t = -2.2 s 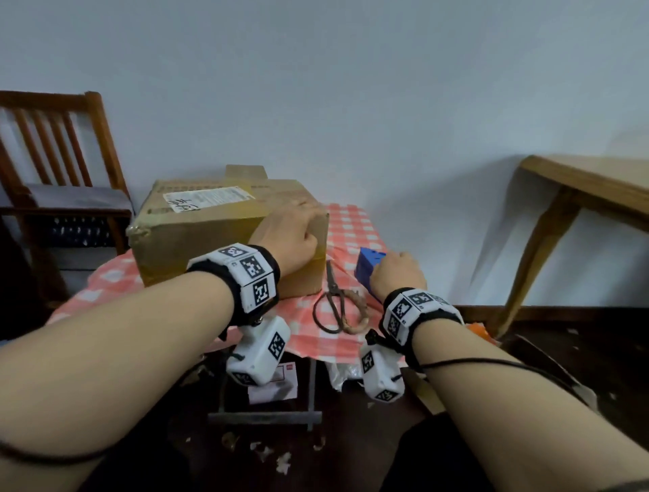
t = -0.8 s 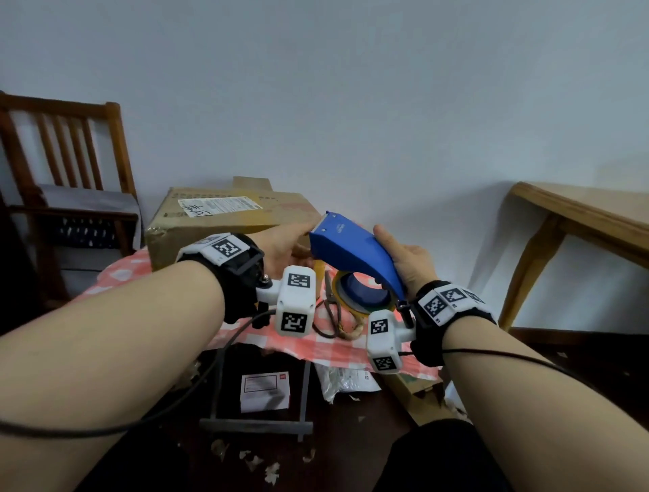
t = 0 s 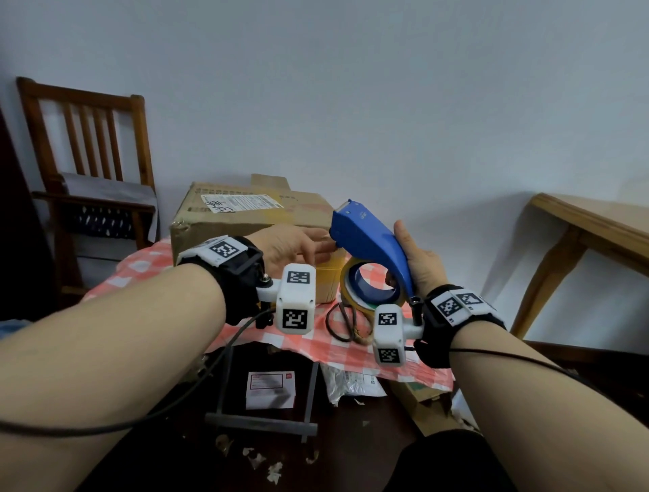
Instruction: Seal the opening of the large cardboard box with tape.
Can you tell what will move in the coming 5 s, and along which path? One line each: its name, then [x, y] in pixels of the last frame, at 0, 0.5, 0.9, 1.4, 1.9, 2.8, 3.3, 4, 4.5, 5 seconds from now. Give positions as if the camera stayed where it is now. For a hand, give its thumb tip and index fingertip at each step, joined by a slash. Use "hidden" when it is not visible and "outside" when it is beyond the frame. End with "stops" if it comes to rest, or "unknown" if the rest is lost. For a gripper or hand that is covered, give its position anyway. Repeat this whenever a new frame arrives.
blue tape dispenser: [372, 249] [362, 243] [364, 243] [366, 244] [364, 245] [374, 247] [395, 257] [389, 290] [381, 299] [381, 299]
strip of clear tape: hidden hidden hidden hidden hidden [307, 215] [348, 226] [380, 222] [367, 217] [276, 191]
left hand: [312, 266]/[332, 240] [327, 234]/[327, 225] [321, 233]/[334, 217] [312, 233]/[329, 223] [312, 225]/[328, 226] [291, 204]/[288, 185] [350, 191]/[358, 173] [372, 205]/[382, 191] [351, 202]/[363, 186] [244, 184]/[237, 135]
right hand: [393, 222]/[388, 255] [384, 220]/[378, 253] [387, 220]/[380, 253] [388, 218]/[380, 251] [385, 220]/[381, 252] [379, 220]/[397, 251] [395, 232]/[419, 256] [393, 305]/[396, 309] [375, 214]/[369, 234] [292, 189]/[299, 193]

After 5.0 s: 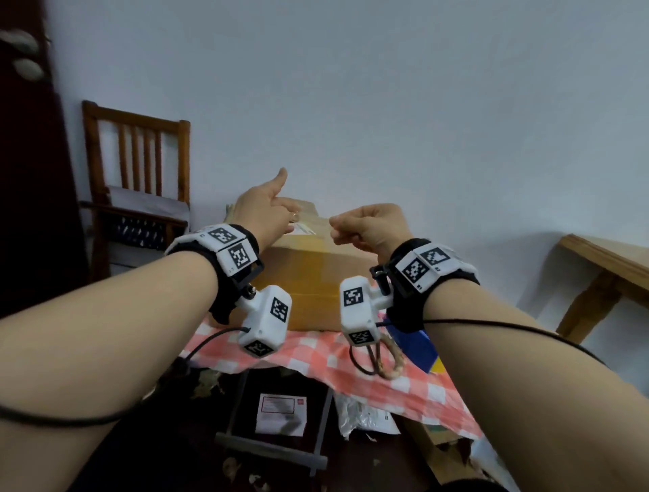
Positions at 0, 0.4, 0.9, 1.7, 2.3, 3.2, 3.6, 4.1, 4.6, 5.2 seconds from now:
strip of clear tape: [314, 222] [233, 211] [209, 232] [221, 240] [222, 241] [215, 245] [235, 233] [235, 241] [237, 238] [233, 246]
left hand: [285, 213]/[282, 168] [168, 214]/[172, 189] [178, 201]/[204, 248] [208, 241]/[207, 248] [207, 241]/[206, 248] [188, 252]/[183, 243] [221, 225]/[239, 226] [222, 232]/[239, 231] [220, 229]/[238, 230] [229, 252]/[234, 236]
right hand: [331, 221]/[337, 225] [273, 209]/[281, 209] [236, 229]/[242, 228] [235, 238]/[243, 235] [232, 233]/[245, 236] [236, 241]/[244, 238] [238, 237]/[245, 236] [222, 244]/[246, 245] [233, 232]/[237, 230] [232, 242]/[238, 243]

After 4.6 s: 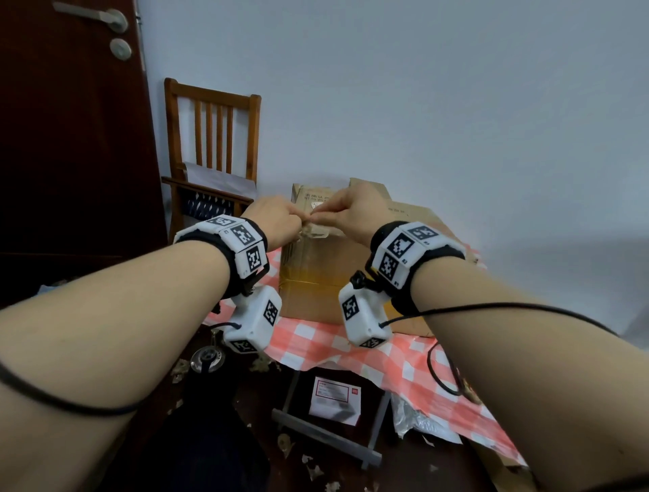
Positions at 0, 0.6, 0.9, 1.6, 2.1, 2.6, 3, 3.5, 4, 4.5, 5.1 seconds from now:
strip of clear tape: [312, 225] [308, 234] [303, 233] [297, 237] [295, 236] [303, 234] [294, 228] [286, 225] [293, 232] stops
left hand: [295, 214]/[312, 216] [303, 241]/[308, 222] [289, 250]/[308, 220] [281, 233]/[286, 224] [262, 221]/[259, 195] [300, 241]/[305, 225] [285, 237]/[299, 222] [275, 209]/[281, 210] [290, 214]/[286, 221] [282, 229]/[286, 226] [289, 238]/[295, 241]
right hand: [310, 218]/[313, 216] [308, 230]/[312, 231] [312, 244]/[313, 229] [313, 246]/[314, 231] [312, 243]/[313, 228] [294, 246]/[316, 232] [277, 233]/[310, 227] [274, 234]/[299, 228] [272, 248]/[302, 227] [274, 247]/[304, 225] [276, 252]/[305, 223]

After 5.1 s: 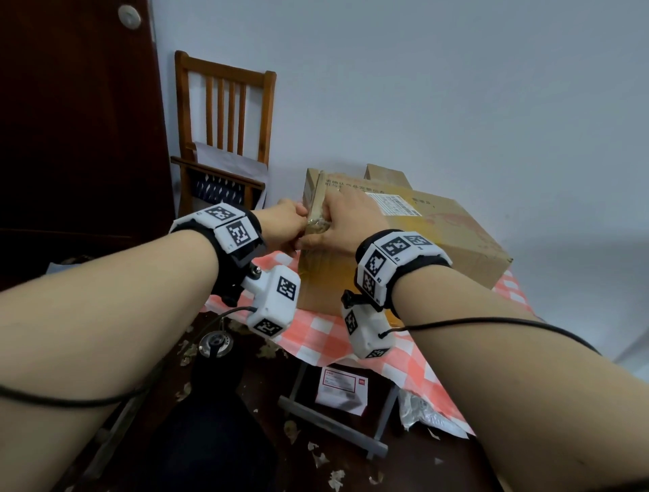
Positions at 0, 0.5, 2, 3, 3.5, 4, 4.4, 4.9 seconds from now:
strip of clear tape: [315, 224] [331, 219] [333, 223] [326, 224] [340, 221] [337, 218] [327, 217] [327, 217]
left hand: [309, 226]/[315, 229] [340, 204]/[328, 221] [307, 199]/[301, 224] [316, 236]/[323, 201] [330, 228]/[332, 209] [336, 205]/[315, 209] [312, 203]/[310, 231] [312, 201]/[309, 222]
right hand: [296, 240]/[328, 211] [326, 220]/[330, 212] [339, 218]/[338, 217] [317, 232]/[330, 215] [328, 229]/[328, 207] [338, 203]/[342, 204] [355, 204]/[352, 190] [324, 197]/[342, 204]

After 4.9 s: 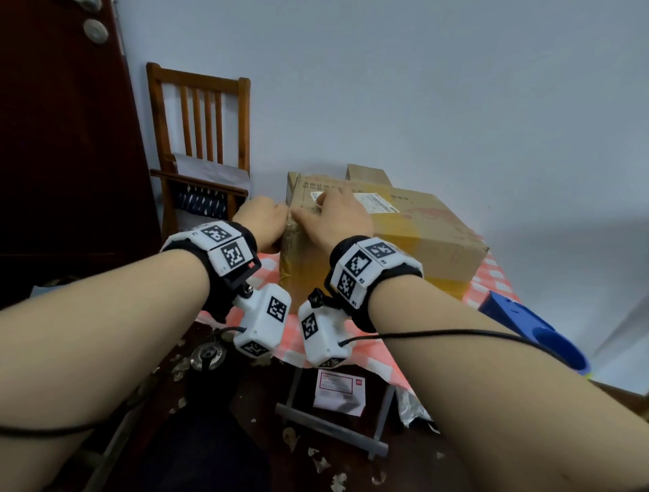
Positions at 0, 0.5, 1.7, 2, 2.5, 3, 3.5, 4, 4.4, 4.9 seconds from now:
strip of clear tape: [294, 219] [294, 219] [296, 222] [295, 225] [294, 226] [294, 226] [303, 230] [301, 222] [297, 218] [297, 218]
left hand: [286, 206]/[284, 227] [284, 210]/[282, 236] [287, 247]/[299, 210] [291, 248]/[302, 211] [286, 211]/[288, 228] [275, 215]/[294, 222] [306, 246]/[303, 203] [298, 236]/[299, 210] [308, 212]/[306, 201] [290, 205]/[292, 230]
right hand: [296, 201]/[317, 206] [326, 206]/[318, 197] [317, 237]/[314, 210] [307, 224]/[312, 216] [311, 205]/[324, 229] [308, 209]/[311, 221] [302, 248]/[307, 204] [305, 237]/[306, 209] [302, 232]/[310, 206] [298, 210]/[307, 220]

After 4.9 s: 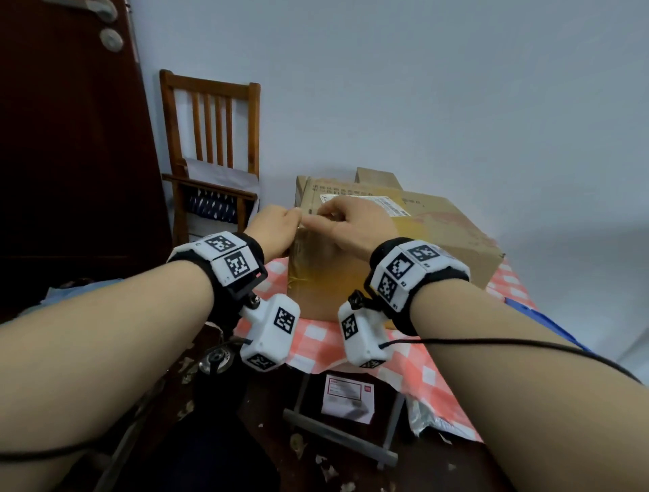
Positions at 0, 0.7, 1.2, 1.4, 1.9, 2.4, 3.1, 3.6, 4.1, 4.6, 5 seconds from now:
left hand: [299, 209]/[301, 233] [305, 205]/[305, 235] [312, 249]/[310, 221] [301, 239]/[303, 217] [301, 235]/[306, 218] [301, 213]/[305, 237] [299, 206]/[297, 239] [305, 251]/[313, 220] [310, 235]/[309, 216] [307, 208]/[294, 240] [310, 202]/[290, 235]
right hand: [308, 213]/[317, 224] [313, 207]/[320, 190] [300, 247]/[303, 213] [311, 230]/[311, 218] [314, 229]/[314, 218] [312, 211]/[314, 217] [326, 210]/[311, 208] [306, 249]/[312, 219] [306, 238]/[307, 220] [302, 230]/[305, 217] [304, 238]/[307, 214]

